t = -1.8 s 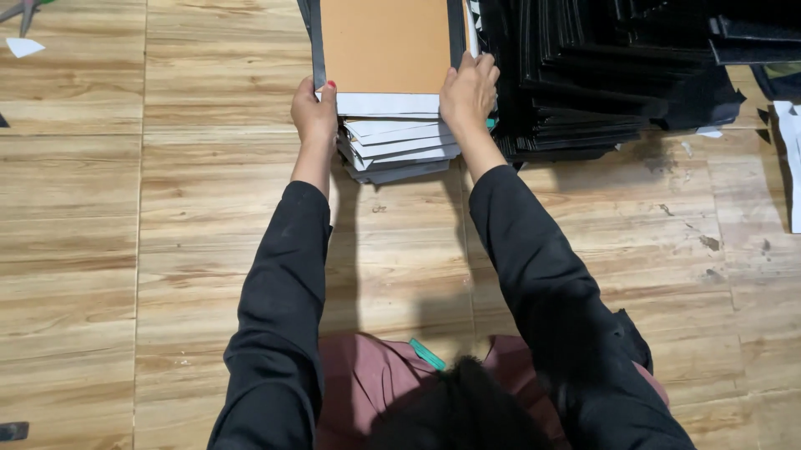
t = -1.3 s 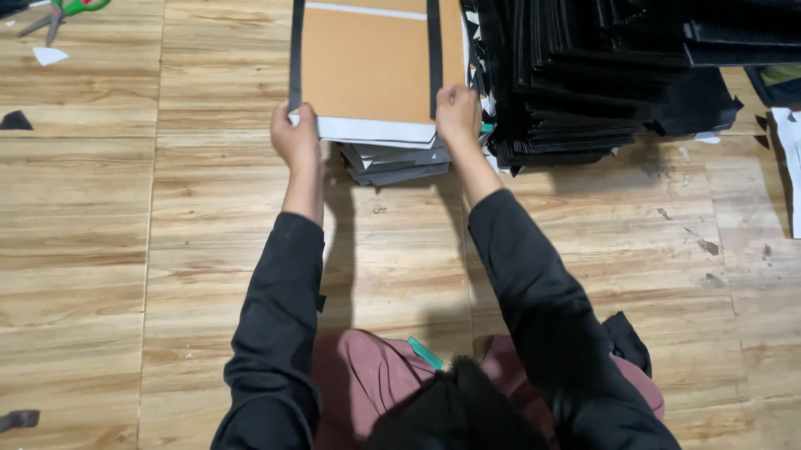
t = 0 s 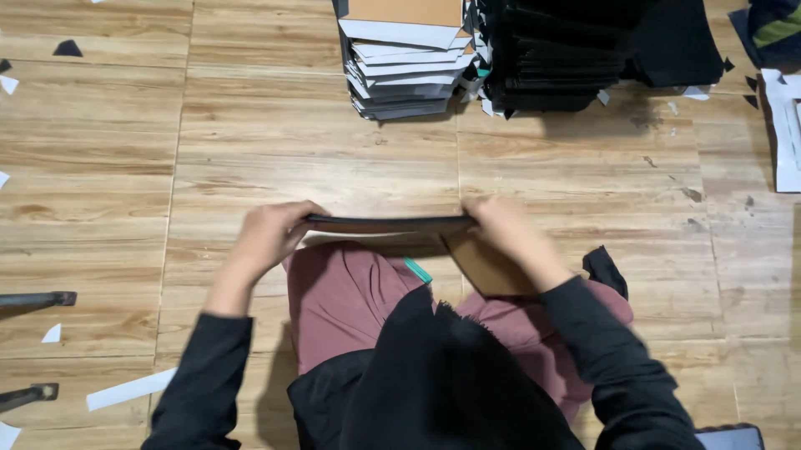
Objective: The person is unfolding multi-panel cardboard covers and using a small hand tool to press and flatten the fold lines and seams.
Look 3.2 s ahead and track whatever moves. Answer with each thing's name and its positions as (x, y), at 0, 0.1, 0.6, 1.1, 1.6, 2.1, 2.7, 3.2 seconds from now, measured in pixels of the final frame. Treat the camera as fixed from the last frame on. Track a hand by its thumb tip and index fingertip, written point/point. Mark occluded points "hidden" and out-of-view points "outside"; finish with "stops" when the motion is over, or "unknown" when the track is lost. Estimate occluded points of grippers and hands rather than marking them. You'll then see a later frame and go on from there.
black and tan cardboard covers: (390, 225) (383, 232) (390, 231) (394, 260) outside outside outside outside
left hand: (311, 227)/(324, 216) (303, 229)/(313, 217) (340, 242)/(339, 236) (314, 249)/(315, 254) outside outside (382, 252)/(376, 208) (382, 249)/(376, 205)
right hand: (472, 233)/(470, 216) (463, 235)/(455, 215) (461, 241)/(456, 213) (530, 296)/(521, 282) (725, 193)/(701, 178) outside outside outside

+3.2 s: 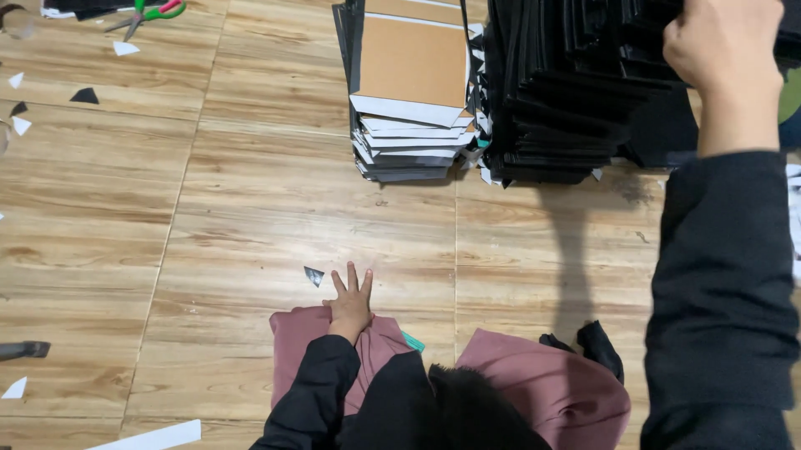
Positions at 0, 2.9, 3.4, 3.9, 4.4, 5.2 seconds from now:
left hand: (372, 317)/(369, 272) (402, 308)/(371, 254) stops

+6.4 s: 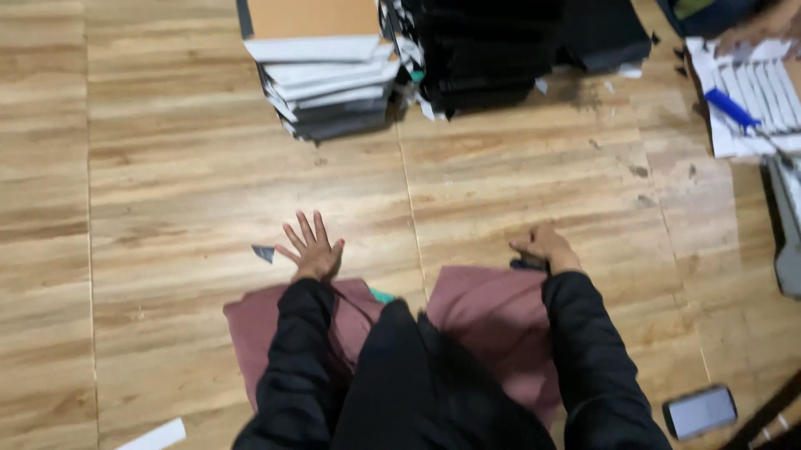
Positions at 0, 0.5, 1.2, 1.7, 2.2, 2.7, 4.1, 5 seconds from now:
fanned stack of cardboard covers with white flaps: (770, 94) (770, 94) (770, 94) (770, 94) (770, 94) (770, 94) (770, 94) (642, 164)
left hand: (342, 241)/(316, 213) (335, 267)/(322, 242) (335, 244)/(315, 225) stops
right hand: (511, 243)/(530, 245) (516, 254)/(527, 254) (516, 250)/(527, 252) (517, 249)/(526, 251) (519, 250)/(527, 252) (519, 249)/(527, 252) (674, 252)/(666, 257) (643, 187)/(632, 197)

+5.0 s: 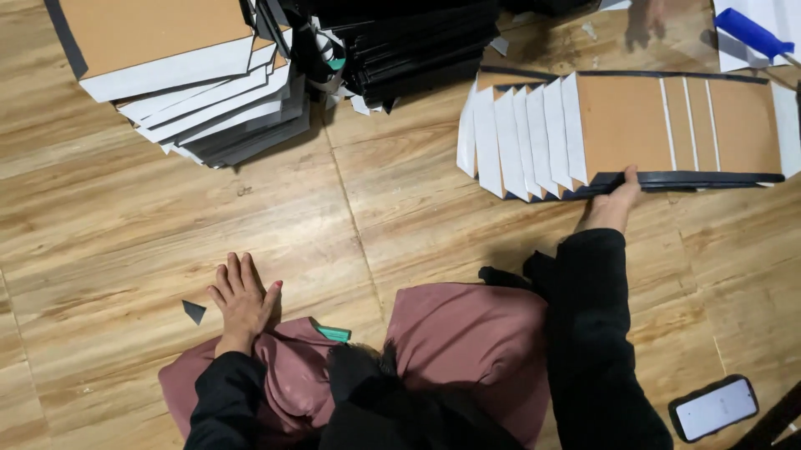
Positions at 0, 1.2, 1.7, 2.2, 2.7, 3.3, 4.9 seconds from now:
fanned stack of cardboard covers with white flaps: (626, 131) outside outside (300, 212) (331, 205) (330, 193) (386, 178)
left hand: (280, 282)/(246, 255) (398, 399)/(415, 341) (223, 359)/(236, 265) (294, 234)/(271, 198) (298, 269)/(311, 273) (287, 233)/(301, 250) (179, 361)/(36, 272)
right hand: (629, 159)/(618, 171) (783, 379)/(734, 279) (495, 293)/(455, 223) (332, 182)/(321, 156) (488, 218)/(465, 221) (465, 186)/(464, 191) unknown

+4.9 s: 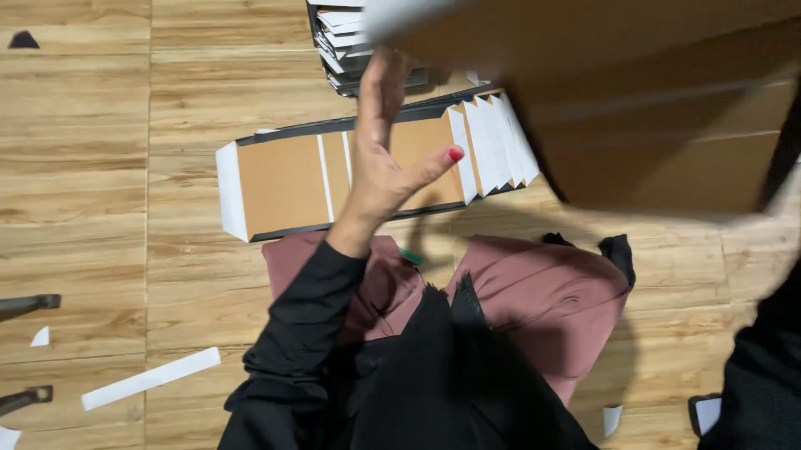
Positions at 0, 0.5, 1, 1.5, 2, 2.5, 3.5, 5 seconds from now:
tan cardboard cover with black edges: hidden (417, 64) (349, 127) (316, 158) (318, 128) (302, 112) stops
small green hand tool: (411, 256) (411, 256) (411, 256) (411, 256) (411, 256) (419, 248) (405, 145) (472, 204)
left hand: (448, 142)/(376, 59) (299, 71)/(263, 36) (242, 182)/(310, 136) (269, 211)/(259, 216) (420, 177)/(438, 166) (397, 183)/(414, 162) (396, 171)/(399, 161) (460, 189)/(507, 153)

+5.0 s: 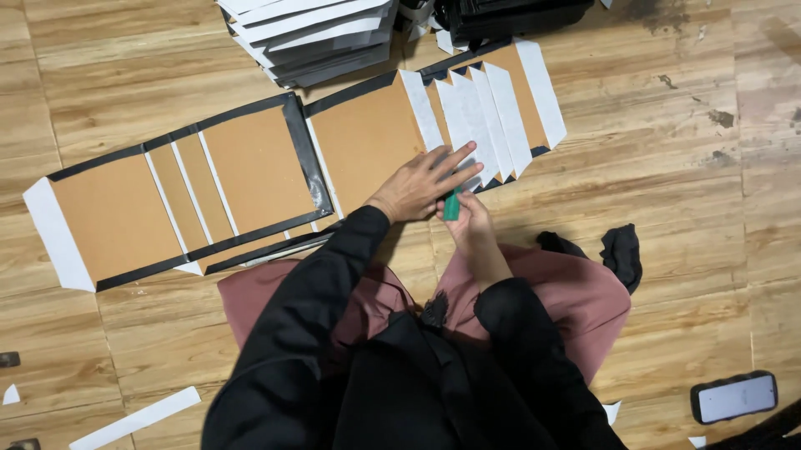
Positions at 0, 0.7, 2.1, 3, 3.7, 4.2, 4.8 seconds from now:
tan cardboard cover with black edges: (365, 140) (359, 145) (336, 165) (280, 178) stops
tan cardboard cover with black edges: hidden (425, 135) (425, 135) (402, 141) (366, 136) (356, 156) (356, 156)
small green hand tool: (451, 206) (454, 201) (457, 198) (466, 219) (422, 120) (427, 201) (480, 223)
left hand: (432, 202)/(482, 166) (416, 171)/(431, 163) (398, 186)/(410, 174) (455, 173)/(461, 169) (416, 199)/(429, 177) (410, 192)/(419, 176) (428, 188)/(436, 167)
right hand: (459, 195)/(456, 190) (459, 199)/(455, 189) (461, 214)/(464, 201) (457, 205)/(459, 206) (424, 134)/(426, 119) (430, 208)/(432, 193) (483, 221)/(481, 213)

